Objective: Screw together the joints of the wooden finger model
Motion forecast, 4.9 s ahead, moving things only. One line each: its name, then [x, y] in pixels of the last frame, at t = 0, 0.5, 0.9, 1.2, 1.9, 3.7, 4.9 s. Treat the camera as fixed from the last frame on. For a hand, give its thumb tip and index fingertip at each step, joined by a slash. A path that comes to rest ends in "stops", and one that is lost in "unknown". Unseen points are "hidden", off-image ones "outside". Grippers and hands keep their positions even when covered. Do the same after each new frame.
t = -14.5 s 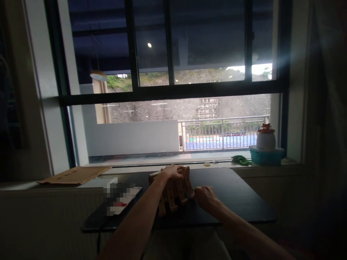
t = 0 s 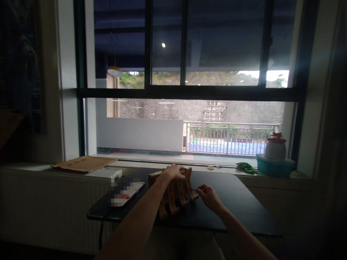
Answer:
right hand: [198, 189]/[198, 190] [198, 195]/[195, 196] [199, 188]/[198, 190] [199, 197]/[195, 195] [200, 190]/[198, 190] [198, 194]/[195, 194] [199, 191]/[198, 191]

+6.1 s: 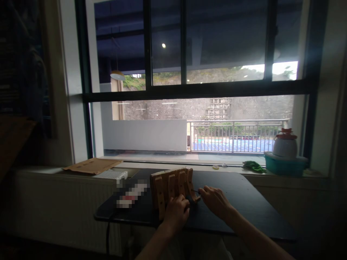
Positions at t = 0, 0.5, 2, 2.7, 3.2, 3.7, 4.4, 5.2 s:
left hand: [188, 210]/[190, 210] [188, 211]/[191, 206] [168, 194]/[158, 183] stops

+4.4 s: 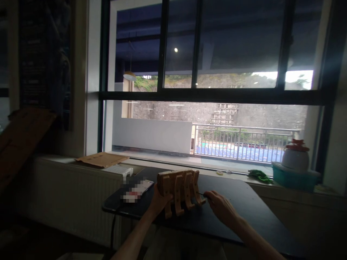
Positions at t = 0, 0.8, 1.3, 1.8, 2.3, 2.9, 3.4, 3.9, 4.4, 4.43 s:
black-handled screwdriver: [205, 196] [205, 197] [206, 196] [206, 196] [208, 198] [211, 200] [215, 196] [226, 204] [230, 203] [223, 204]
right hand: [210, 200]/[204, 195] [210, 203]/[204, 200] [208, 199]/[205, 195] [207, 195]/[205, 196] [213, 198]/[209, 198] [214, 199]/[209, 198] [215, 200]/[212, 199] [221, 199]/[221, 201] stops

